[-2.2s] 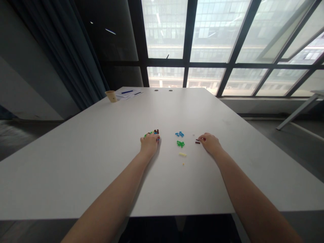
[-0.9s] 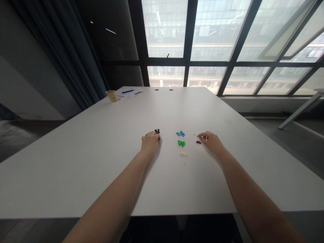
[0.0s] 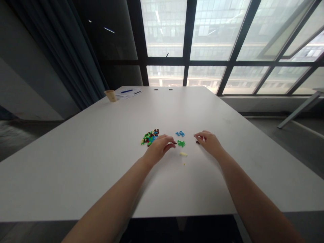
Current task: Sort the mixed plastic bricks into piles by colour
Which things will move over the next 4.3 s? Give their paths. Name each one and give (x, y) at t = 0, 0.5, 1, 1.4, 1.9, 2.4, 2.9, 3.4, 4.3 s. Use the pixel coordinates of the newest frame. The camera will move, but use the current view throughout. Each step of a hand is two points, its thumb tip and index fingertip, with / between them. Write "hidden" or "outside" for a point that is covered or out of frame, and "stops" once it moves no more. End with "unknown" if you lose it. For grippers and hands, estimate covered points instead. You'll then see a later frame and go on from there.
small dark brown brick: (175, 143) (178, 146) (201, 144) (200, 144) (200, 144) (200, 144) (200, 144) (200, 144) hidden
small blue brick: hidden hidden hidden hidden hidden hidden hidden (167, 139) (173, 143)
left hand: (175, 146)/(175, 143) (177, 148)/(177, 147) (161, 135)/(161, 134) (155, 135)/(159, 132) (157, 138)/(159, 139) (157, 138)/(159, 137) (161, 139)/(163, 137) (166, 137)/(169, 137) (174, 141)/(175, 141)
right hand: (197, 137)/(193, 137) (180, 148)/(178, 148) (203, 144)/(203, 145) (202, 135)/(202, 136) (201, 135)/(199, 135) (200, 136)/(199, 136) (199, 136)/(197, 137) stops

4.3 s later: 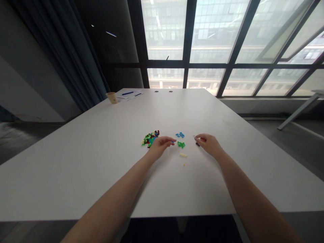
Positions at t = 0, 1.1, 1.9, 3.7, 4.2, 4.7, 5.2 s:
small blue brick: (173, 144) (184, 135) hidden hidden hidden hidden hidden
small blue brick: hidden hidden (155, 139) (180, 135) hidden hidden hidden
left hand: (174, 142)/(175, 142) (160, 137)/(161, 135) (158, 141)/(158, 141) (158, 131)/(160, 133) (154, 131)/(157, 131) (159, 139)/(161, 139) (159, 137)/(162, 136)
right hand: (197, 138)/(195, 139) (186, 134)/(185, 134) (200, 133)/(200, 134) (181, 136)/(180, 137) (183, 131)/(180, 131) (194, 135)/(193, 136) (193, 135)/(191, 136)

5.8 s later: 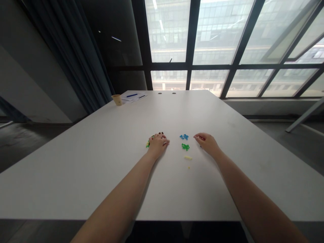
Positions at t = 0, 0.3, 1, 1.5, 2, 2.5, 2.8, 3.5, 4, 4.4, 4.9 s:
small yellow brick: hidden (171, 143) (180, 146) (190, 164) (190, 168) stops
left hand: (168, 143)/(170, 143) (171, 143)/(172, 143) (180, 147)/(179, 143) (179, 147)/(178, 141) (171, 138)/(170, 135) (172, 140)/(172, 137) (172, 140)/(172, 136) (170, 139)/(171, 136) (159, 139)/(161, 135) (160, 139)/(161, 138) (160, 140)/(161, 140)
right hand: (196, 137)/(194, 139) (196, 137)/(194, 138) (183, 148)/(180, 146) (191, 163)/(190, 164) (196, 164)/(194, 164) (191, 168)/(192, 166) (192, 168)/(192, 167) (192, 167)/(192, 167) (192, 149)/(191, 151) (193, 146)/(192, 148) (193, 146)/(191, 147)

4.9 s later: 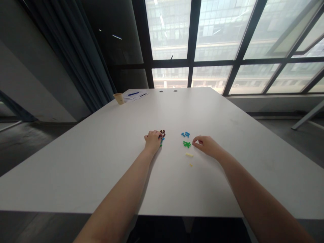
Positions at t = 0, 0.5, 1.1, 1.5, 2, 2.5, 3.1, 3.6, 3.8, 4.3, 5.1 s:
small blue brick: hidden hidden (177, 140) (178, 140) (184, 131) hidden hidden hidden hidden hidden hidden
dark brown brick: hidden hidden hidden hidden hidden hidden hidden (165, 134) (170, 135) (178, 140) (188, 136)
left hand: (161, 137)/(163, 137) (162, 136)/(164, 135) (177, 141)/(177, 136) (177, 140)/(176, 136) (165, 133)/(165, 128) (163, 136)/(166, 134) (163, 138)/(164, 138) (164, 134)/(167, 134) (170, 135)/(172, 135) (178, 142)/(177, 138) (176, 140)/(175, 135)
right hand: (194, 143)/(193, 145) (194, 142)/(193, 144) (187, 142)/(185, 140) (182, 140)/(180, 140) (185, 131)/(184, 131) (193, 129)/(193, 130) (199, 132)/(198, 134) (201, 131)/(200, 133) (199, 132)/(199, 134) (186, 141)/(183, 138) (191, 137)/(189, 135)

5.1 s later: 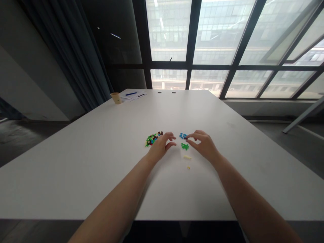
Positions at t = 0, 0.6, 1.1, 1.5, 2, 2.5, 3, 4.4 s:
dark brown brick: (186, 138) (205, 146) (204, 147) (204, 147) (204, 147) (204, 147) hidden hidden
small green brick: hidden hidden hidden hidden (157, 142) (175, 142) (177, 140) (187, 142)
left hand: (175, 142)/(173, 137) (156, 150)/(147, 142) (155, 148)/(156, 146) (158, 148)/(158, 145) (160, 143)/(161, 143) (176, 142)/(173, 142) (177, 141)/(176, 139) (176, 141)/(175, 140)
right hand: (190, 139)/(188, 138) (206, 147)/(208, 147) (205, 142)/(206, 144) (204, 142)/(206, 144) (204, 141)/(205, 143) (203, 141)/(204, 143) (200, 140)/(202, 143) (188, 142)/(188, 143)

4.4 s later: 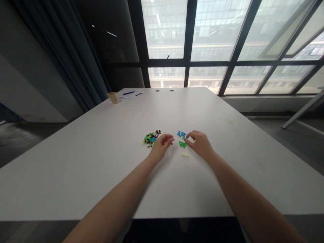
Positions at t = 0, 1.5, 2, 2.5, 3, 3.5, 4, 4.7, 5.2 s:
small blue brick: hidden hidden (172, 144) (174, 144) (176, 145) (179, 132) hidden hidden hidden
left hand: (173, 139)/(173, 138) (158, 139)/(159, 140) (173, 144)/(173, 143) (175, 145)/(173, 142) (174, 144)/(173, 144) (160, 140)/(161, 138) (155, 137)/(159, 138) (156, 138)/(159, 138) (160, 140)/(162, 140)
right hand: (185, 140)/(186, 141) (194, 136)/(192, 135) (193, 137)/(191, 137) (186, 140)/(184, 139) (179, 145)/(178, 146) (180, 130)/(179, 131) (188, 131)/(185, 131) (183, 133)/(178, 131) (199, 131)/(193, 128)

